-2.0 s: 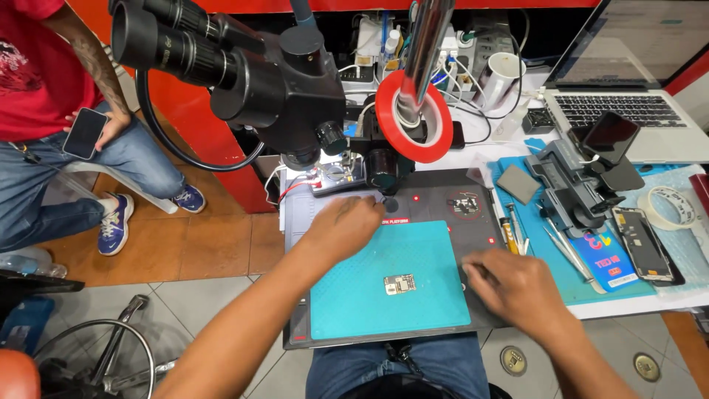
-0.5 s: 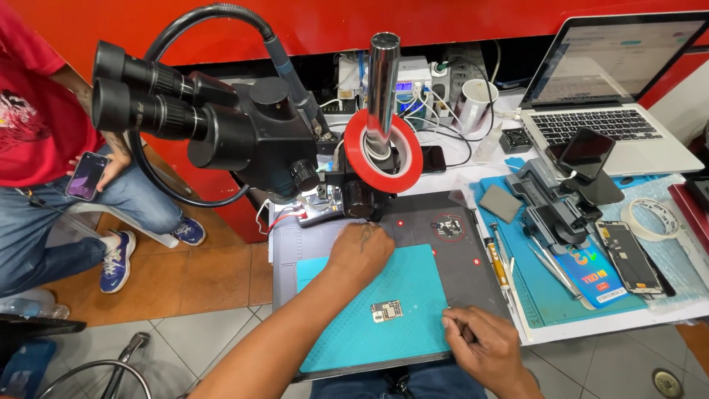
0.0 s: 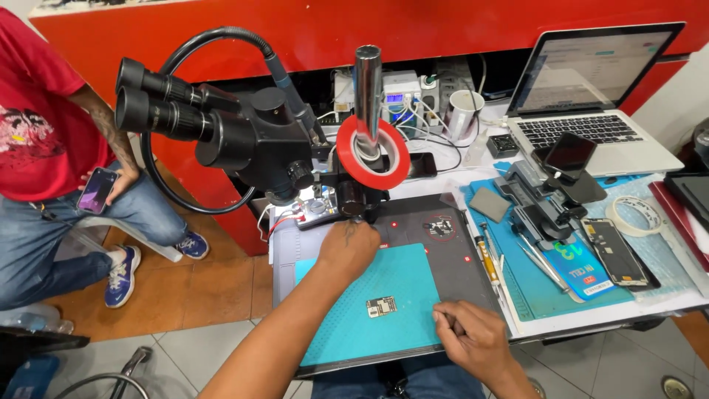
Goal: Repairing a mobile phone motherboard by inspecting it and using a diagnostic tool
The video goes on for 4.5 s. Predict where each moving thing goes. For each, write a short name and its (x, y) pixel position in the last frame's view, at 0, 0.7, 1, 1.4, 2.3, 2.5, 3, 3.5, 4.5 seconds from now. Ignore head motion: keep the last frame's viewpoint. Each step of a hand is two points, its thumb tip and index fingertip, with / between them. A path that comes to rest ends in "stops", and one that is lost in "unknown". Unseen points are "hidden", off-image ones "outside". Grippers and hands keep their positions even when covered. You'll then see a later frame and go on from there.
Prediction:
left hand: (352, 244)/(361, 256) (351, 241)/(352, 244) (357, 243)/(355, 244) (362, 240)/(361, 246) (440, 227)/(445, 244) (424, 235)/(435, 245) (349, 324)/(337, 297) (374, 318)/(367, 314) (367, 317)/(359, 299)
right hand: (438, 313)/(435, 308) (439, 320)/(436, 318) (438, 321)/(436, 322) (438, 318)/(437, 319) (440, 318)/(438, 319) (439, 316)/(437, 317) (389, 321)/(385, 293) (383, 312)/(387, 312) (390, 309)/(391, 306)

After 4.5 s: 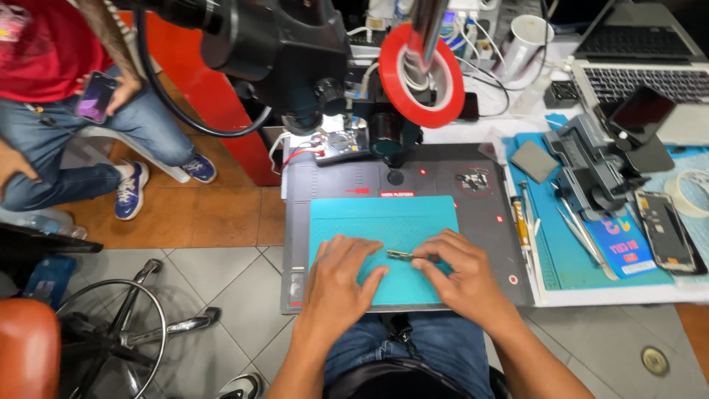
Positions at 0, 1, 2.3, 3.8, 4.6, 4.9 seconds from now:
small phone motherboard: (405, 256) (477, 239) stops
left hand: (386, 267)/(380, 246) (349, 312)/(345, 307) (289, 273)/(286, 274) (334, 248)/(328, 217) (350, 238)/(335, 205) (345, 235)/(330, 201)
right hand: (413, 261)/(414, 258) (494, 246)/(489, 242) (467, 250)/(478, 226) (478, 247)/(467, 228) (438, 294)/(447, 284) (433, 304)/(449, 279)

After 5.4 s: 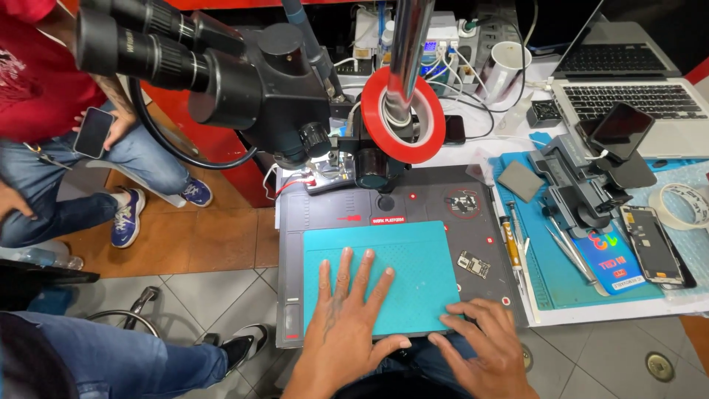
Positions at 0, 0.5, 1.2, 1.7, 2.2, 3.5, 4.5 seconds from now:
blue motherboard heating platform: hidden (293, 288) (293, 288) (293, 288) (293, 288) (378, 294) (365, 275)
left hand: (413, 341)/(390, 270) (389, 334)/(389, 319) (367, 362)/(333, 380) (302, 342)/(298, 362) (317, 329)/(313, 343) (396, 346)/(356, 263) (391, 305)/(384, 287)
right hand: (434, 336)/(441, 319) (425, 330)/(431, 322) (416, 328)/(417, 311) (365, 364)/(387, 262) (340, 346)/(337, 235) (407, 324)/(431, 271) (412, 274)/(399, 259)

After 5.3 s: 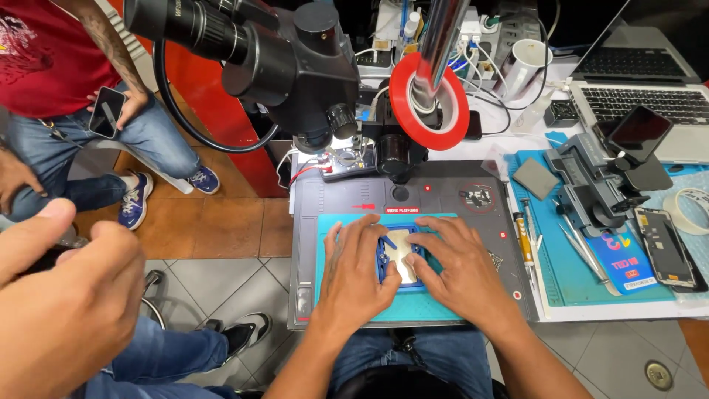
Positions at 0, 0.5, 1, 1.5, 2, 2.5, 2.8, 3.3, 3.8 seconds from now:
blue motherboard heating platform: (384, 258) (385, 259) (385, 263) (385, 264) (379, 267) (384, 265) (389, 265) (391, 267) (371, 262)
left hand: (389, 267)/(387, 232) (397, 269)/(391, 261) (406, 280)/(408, 277) (395, 269)/(394, 266) (380, 270)/(373, 272) (403, 314)/(377, 226) (397, 307)/(396, 225) (400, 308)/(402, 238) (381, 301)/(360, 219)
right hand: (411, 255)/(407, 242) (403, 241)/(398, 238) (398, 219)/(393, 214) (391, 220)/(382, 209) (384, 223)/(372, 209) (439, 243)/(437, 209) (420, 294)/(429, 238) (406, 288)/(430, 222) (431, 300)/(461, 246)

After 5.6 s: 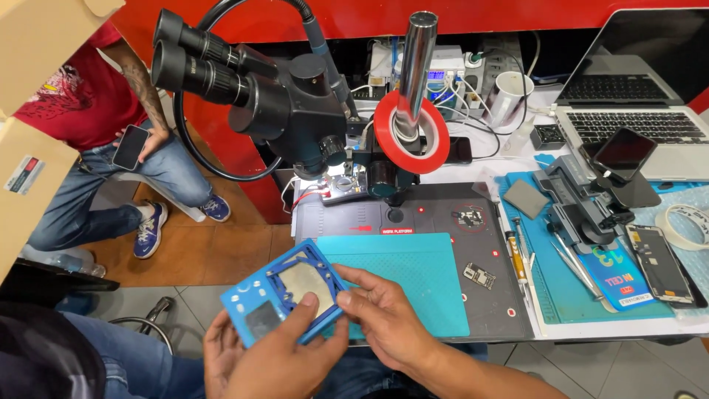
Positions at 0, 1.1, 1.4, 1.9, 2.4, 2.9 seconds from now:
small phone motherboard: (480, 276) (443, 288) (429, 291) (424, 290) (401, 288) (396, 290)
left hand: (245, 291)/(257, 294) (440, 300)/(437, 261) (426, 291)/(431, 284) (413, 284)/(424, 282) (370, 283)/(365, 274) (352, 277)/(351, 270)
right hand: (343, 295)/(334, 266) (454, 300)/(465, 279) (437, 301)/(451, 281) (435, 299)/(447, 279) (407, 295)/(413, 283) (396, 299)/(397, 279)

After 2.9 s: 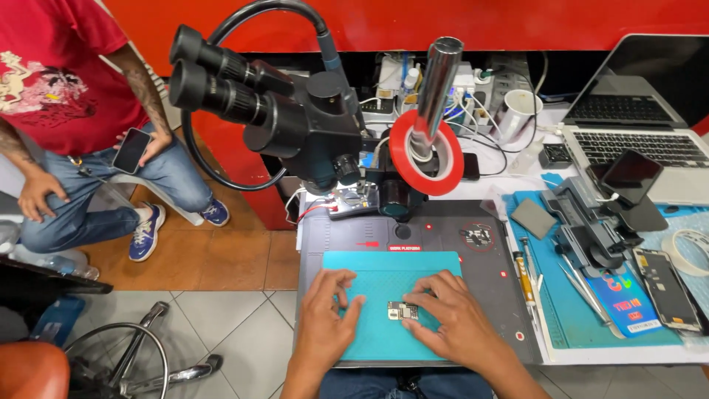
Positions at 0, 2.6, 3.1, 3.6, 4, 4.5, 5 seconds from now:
right hand: (403, 320)/(404, 299) (405, 324)/(408, 305) (407, 322)/(411, 303) (408, 322)/(412, 304) (404, 321)/(408, 302) (418, 318)/(413, 297) (419, 313)/(422, 293)

